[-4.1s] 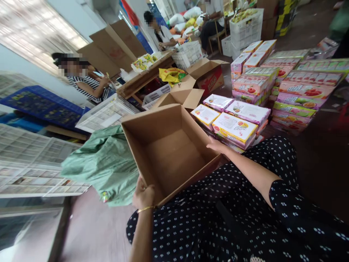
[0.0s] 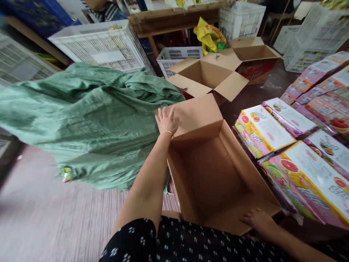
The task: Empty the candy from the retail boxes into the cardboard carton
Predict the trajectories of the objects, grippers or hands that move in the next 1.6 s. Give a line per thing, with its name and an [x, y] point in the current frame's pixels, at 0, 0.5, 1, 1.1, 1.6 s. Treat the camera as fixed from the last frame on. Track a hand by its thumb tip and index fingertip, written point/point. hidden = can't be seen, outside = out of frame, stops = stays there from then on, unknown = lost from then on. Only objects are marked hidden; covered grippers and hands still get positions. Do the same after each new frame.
open brown cardboard carton: [214, 173] [215, 177] [219, 184] [215, 181] [218, 182]
right hand: [251, 227]/[240, 222] [260, 235]/[241, 228] [262, 237]/[244, 230] stops

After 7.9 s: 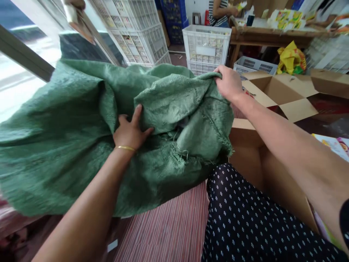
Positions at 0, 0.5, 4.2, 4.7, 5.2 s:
large green woven sack: [123, 138] [145, 125] hidden [117, 175] [138, 155]
right hand: [215, 77]/[212, 78] [211, 55]/[216, 39] unknown

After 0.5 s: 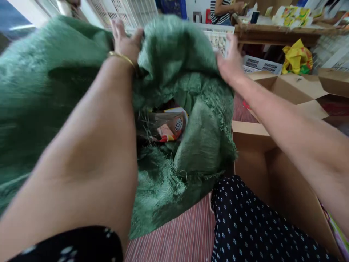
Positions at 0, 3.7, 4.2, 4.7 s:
large green woven sack: [142, 135] hidden [105, 200] [133, 172]

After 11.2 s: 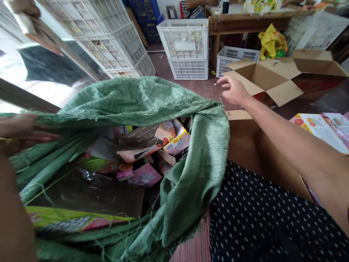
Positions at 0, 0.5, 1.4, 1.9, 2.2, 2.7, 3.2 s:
large green woven sack: hidden [135, 175] [277, 158] stops
pink and yellow grapefruit candy box: hidden hidden [347, 181] [328, 170] [277, 150] [261, 156] [263, 153]
right hand: [222, 97]/[214, 87] [227, 131]/[224, 133] [332, 183]/outside [340, 171]/outside [285, 155]/[289, 140] [269, 154]/[272, 153] [279, 164]/[279, 153]

